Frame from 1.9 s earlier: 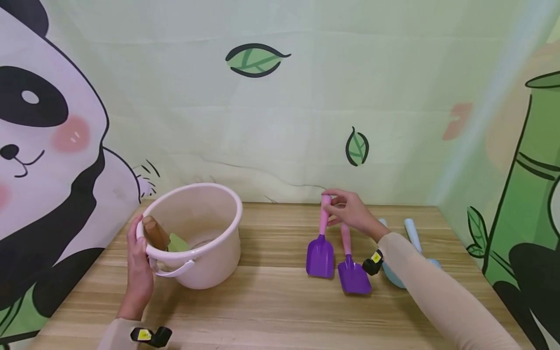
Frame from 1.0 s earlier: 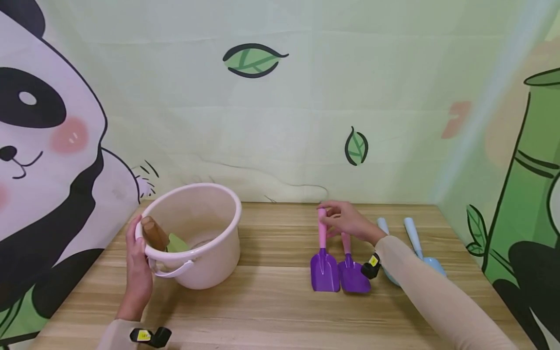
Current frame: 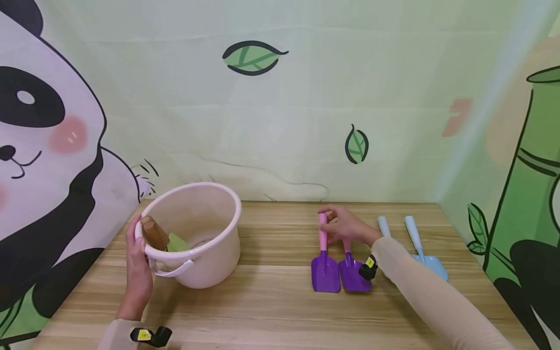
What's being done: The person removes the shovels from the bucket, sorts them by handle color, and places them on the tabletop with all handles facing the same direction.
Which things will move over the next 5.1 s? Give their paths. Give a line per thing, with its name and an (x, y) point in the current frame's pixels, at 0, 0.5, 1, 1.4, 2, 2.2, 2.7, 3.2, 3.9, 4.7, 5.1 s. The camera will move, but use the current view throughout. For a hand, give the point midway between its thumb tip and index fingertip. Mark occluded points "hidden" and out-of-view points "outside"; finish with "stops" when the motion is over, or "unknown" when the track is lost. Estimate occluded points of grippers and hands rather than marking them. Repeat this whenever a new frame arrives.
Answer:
right hand: (313, 216) (313, 219) (313, 223) (313, 223) (313, 223) (313, 221) (315, 217) (316, 215) (314, 209) (309, 203) (308, 202)

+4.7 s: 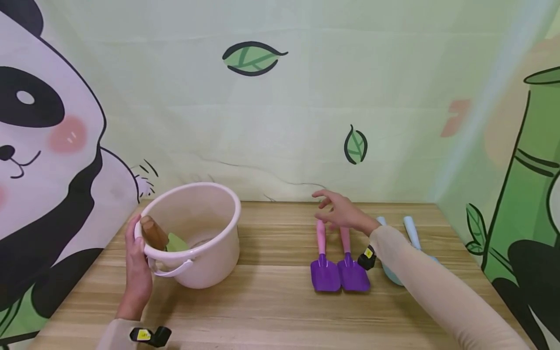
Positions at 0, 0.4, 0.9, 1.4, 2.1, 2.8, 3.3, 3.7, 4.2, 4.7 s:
right hand: (308, 203) (308, 202) (308, 201) (306, 201) (301, 196) (297, 191) (294, 188) (287, 181) (278, 174) (266, 171)

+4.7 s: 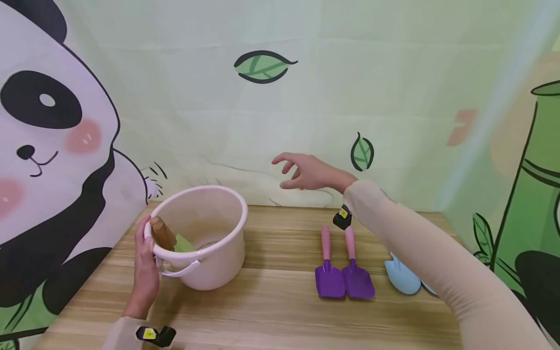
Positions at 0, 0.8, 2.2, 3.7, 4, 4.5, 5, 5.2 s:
right hand: (273, 176) (258, 173) (212, 182) (167, 208) (165, 214) (164, 218) stops

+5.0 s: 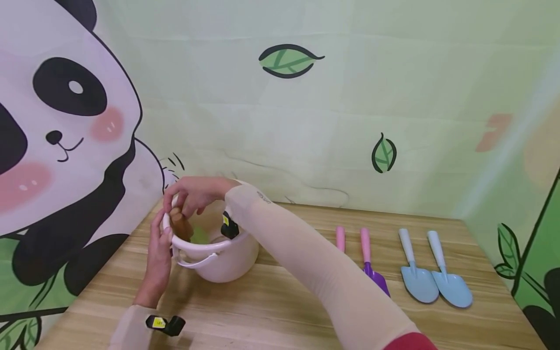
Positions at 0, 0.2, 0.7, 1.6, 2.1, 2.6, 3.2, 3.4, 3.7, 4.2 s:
green shovel with wooden handle: (192, 231) (191, 231) (193, 225) (203, 219) (207, 210) (214, 202) (230, 200) (232, 199) (235, 195) (245, 184)
right hand: (181, 213) (181, 213) (184, 211) (200, 192) (204, 182) (212, 174) (231, 170) (234, 170) (238, 165) (249, 153)

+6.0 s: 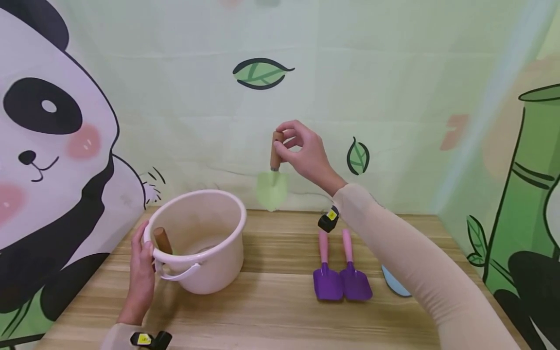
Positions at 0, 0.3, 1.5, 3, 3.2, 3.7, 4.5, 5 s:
green shovel with wooden handle: (274, 173) (280, 181) (293, 220) (294, 254) (295, 255) (294, 257) stops
right hand: (273, 141) (280, 150) (288, 189) (289, 218) (290, 219) (290, 223) (289, 227) (289, 229)

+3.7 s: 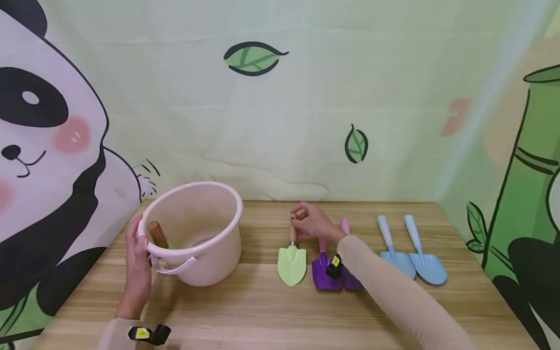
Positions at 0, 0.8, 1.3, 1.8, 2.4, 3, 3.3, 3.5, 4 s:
right hand: (288, 215) (287, 219) (287, 220) (287, 219) (290, 216) (290, 211) (287, 205) (285, 200) (278, 191)

